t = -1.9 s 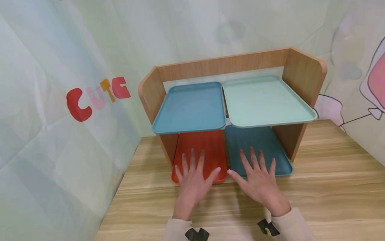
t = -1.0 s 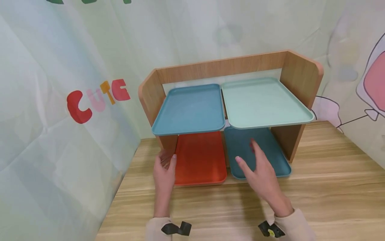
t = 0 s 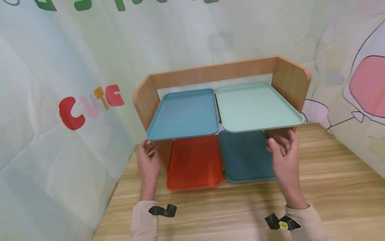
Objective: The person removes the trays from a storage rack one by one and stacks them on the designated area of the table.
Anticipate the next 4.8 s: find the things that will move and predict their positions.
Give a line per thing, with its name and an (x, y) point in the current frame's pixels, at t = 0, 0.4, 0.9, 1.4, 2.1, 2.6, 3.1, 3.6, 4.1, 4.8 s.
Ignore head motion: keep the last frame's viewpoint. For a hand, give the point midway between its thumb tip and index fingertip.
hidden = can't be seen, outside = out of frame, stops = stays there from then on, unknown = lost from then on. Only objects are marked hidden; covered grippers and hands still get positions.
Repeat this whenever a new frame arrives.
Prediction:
mint green tray: (255, 106) (255, 106) (255, 106) (256, 106) (257, 107) (261, 110) (264, 112) (267, 119) (265, 123) (259, 130)
right hand: (271, 133) (285, 126) (289, 119) (285, 117) (286, 118) (294, 125) (302, 130) (309, 136) (313, 140) (314, 143)

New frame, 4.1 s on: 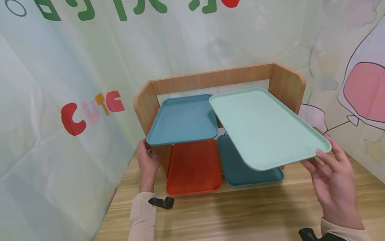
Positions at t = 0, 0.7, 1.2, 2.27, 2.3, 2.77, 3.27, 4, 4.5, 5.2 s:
mint green tray: (263, 126) (256, 133) (248, 140) (240, 170) (240, 172) (237, 192) (243, 204) (245, 212) (241, 217) (233, 222)
right hand: (310, 142) (311, 145) (306, 145) (294, 150) (293, 151) (290, 160) (288, 170) (284, 178) (274, 186) (263, 193)

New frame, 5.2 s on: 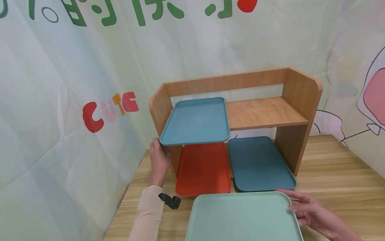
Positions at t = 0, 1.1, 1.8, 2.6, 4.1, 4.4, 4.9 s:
mint green tray: (244, 225) (235, 226) stops
right hand: (275, 198) (264, 200) (266, 205) (265, 205) (265, 206) (265, 201) (266, 175)

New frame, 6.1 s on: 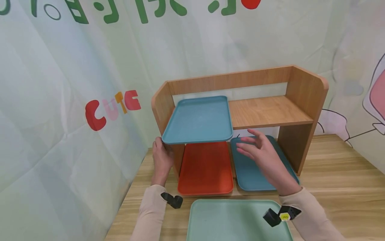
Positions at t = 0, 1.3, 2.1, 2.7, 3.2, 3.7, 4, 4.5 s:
blue tray: (200, 119) (200, 119) (207, 125) (214, 128) (217, 133) (223, 141) (226, 146) (229, 156)
right hand: (236, 135) (222, 130) (234, 136) (248, 142) (259, 148) (272, 153) (277, 155) (281, 158)

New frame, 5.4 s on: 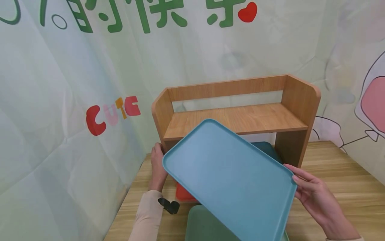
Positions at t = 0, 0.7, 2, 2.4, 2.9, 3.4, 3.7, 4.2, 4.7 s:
blue tray: (229, 181) (234, 193) (249, 211) (249, 216) (246, 222) (241, 226) (240, 228) (239, 229) (237, 230)
right hand: (280, 170) (282, 175) (290, 189) (284, 192) (275, 197) (268, 201) (266, 202) stops

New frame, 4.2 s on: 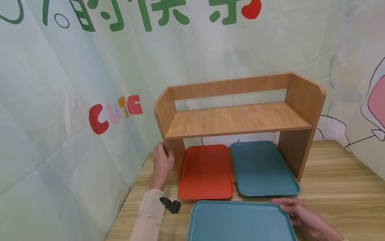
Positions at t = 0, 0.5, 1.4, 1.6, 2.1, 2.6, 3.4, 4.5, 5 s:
right hand: (265, 203) (265, 202) (266, 202) (265, 202) (266, 204) (267, 205) (292, 191) (287, 185) (285, 185)

